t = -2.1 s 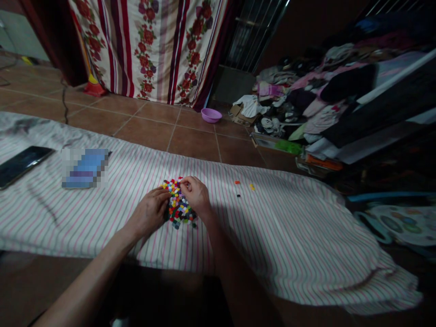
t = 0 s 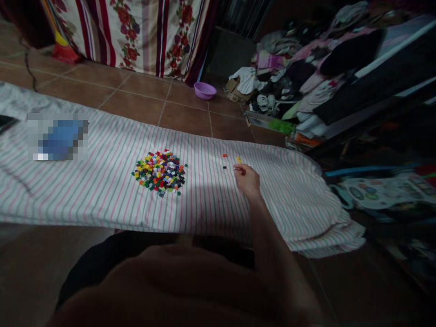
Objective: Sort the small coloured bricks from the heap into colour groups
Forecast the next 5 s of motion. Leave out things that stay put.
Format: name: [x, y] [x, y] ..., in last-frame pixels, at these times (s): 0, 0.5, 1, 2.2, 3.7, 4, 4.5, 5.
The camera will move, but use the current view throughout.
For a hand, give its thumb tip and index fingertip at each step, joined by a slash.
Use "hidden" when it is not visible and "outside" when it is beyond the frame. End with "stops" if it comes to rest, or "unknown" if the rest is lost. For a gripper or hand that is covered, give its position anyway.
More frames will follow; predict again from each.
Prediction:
right hand: [238, 172]/[234, 167] [238, 172]/[233, 167] [239, 173]/[234, 168] [230, 170]/[222, 167] [187, 167]/[181, 169] [188, 170]/[179, 171] [189, 173]/[181, 171] [185, 175]/[181, 174]

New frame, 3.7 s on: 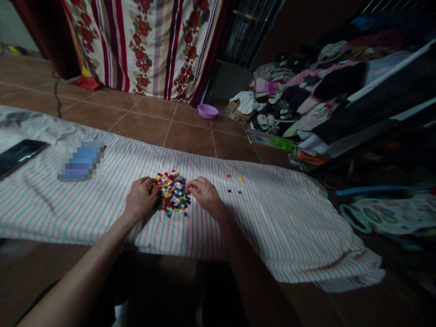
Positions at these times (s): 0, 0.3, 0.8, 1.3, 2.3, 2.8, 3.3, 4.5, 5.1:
small dark brown brick: hidden hidden hidden [188, 192] [235, 186] [258, 191] [254, 195] hidden [253, 194]
right hand: [192, 188]/[186, 189] [192, 191]/[185, 192] [194, 194]/[186, 192] [190, 195]/[186, 195] [236, 189]/[230, 184] [260, 196]/[253, 191] [256, 198]/[250, 194] [253, 189]/[247, 185] [200, 197]/[194, 195]

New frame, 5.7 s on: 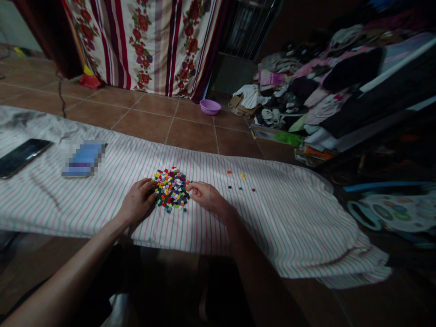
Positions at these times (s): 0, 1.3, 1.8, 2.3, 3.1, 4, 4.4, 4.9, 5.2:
right hand: [195, 196]/[187, 192] [172, 194]/[170, 192] [176, 191]/[171, 192] [179, 189]/[174, 190] [178, 199]/[175, 198] [176, 201]/[172, 198] [182, 197]/[172, 197] [185, 194]/[176, 193] [188, 195]/[182, 199]

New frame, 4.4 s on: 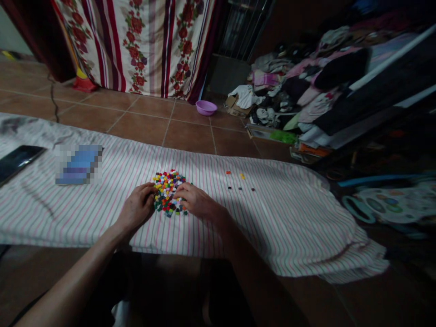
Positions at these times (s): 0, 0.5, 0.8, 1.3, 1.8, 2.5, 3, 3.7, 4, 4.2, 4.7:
small dark green brick: hidden hidden hidden [178, 195] [200, 182] [255, 176] stops
right hand: [182, 200]/[172, 200] [185, 197]/[177, 197] [189, 198]/[182, 202] [183, 199]/[177, 201] [202, 185]/[197, 185] [256, 179]/[252, 175] [259, 180]/[251, 174] [244, 177]/[239, 173] [242, 173]/[238, 170] [214, 186]/[210, 184] [187, 216]/[187, 218]

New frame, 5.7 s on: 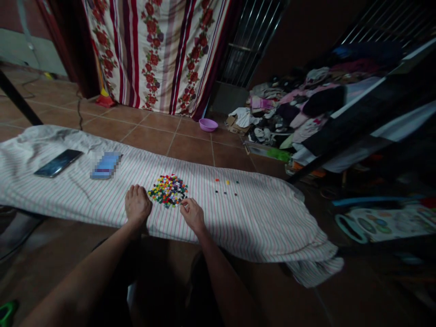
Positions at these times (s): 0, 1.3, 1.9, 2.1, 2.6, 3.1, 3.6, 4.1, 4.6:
small dark green brick: [182, 203] [239, 181] stops
right hand: [184, 206]/[181, 204] [240, 182]/[238, 181] [239, 187]/[234, 185] [240, 187]/[234, 184] [240, 192]/[236, 191] [222, 190]/[218, 188] [186, 204]/[181, 200] [181, 200]/[181, 197] [180, 201]/[179, 199]

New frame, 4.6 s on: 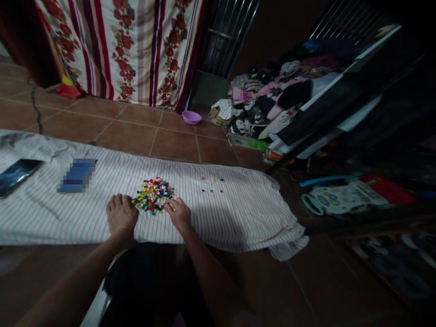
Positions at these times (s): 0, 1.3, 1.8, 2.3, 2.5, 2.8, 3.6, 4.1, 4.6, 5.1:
small dark brown brick: hidden hidden [163, 200] [204, 197] [222, 192] [224, 190] [220, 189] [215, 187] [220, 191] [220, 191]
right hand: [166, 205]/[165, 203] [165, 205]/[165, 201] [165, 202]/[164, 202] [205, 200]/[203, 199] [222, 196]/[220, 194] [224, 191]/[222, 191] [221, 193]/[219, 190] [216, 191]/[214, 187] [159, 194]/[154, 193] [159, 193]/[156, 190]

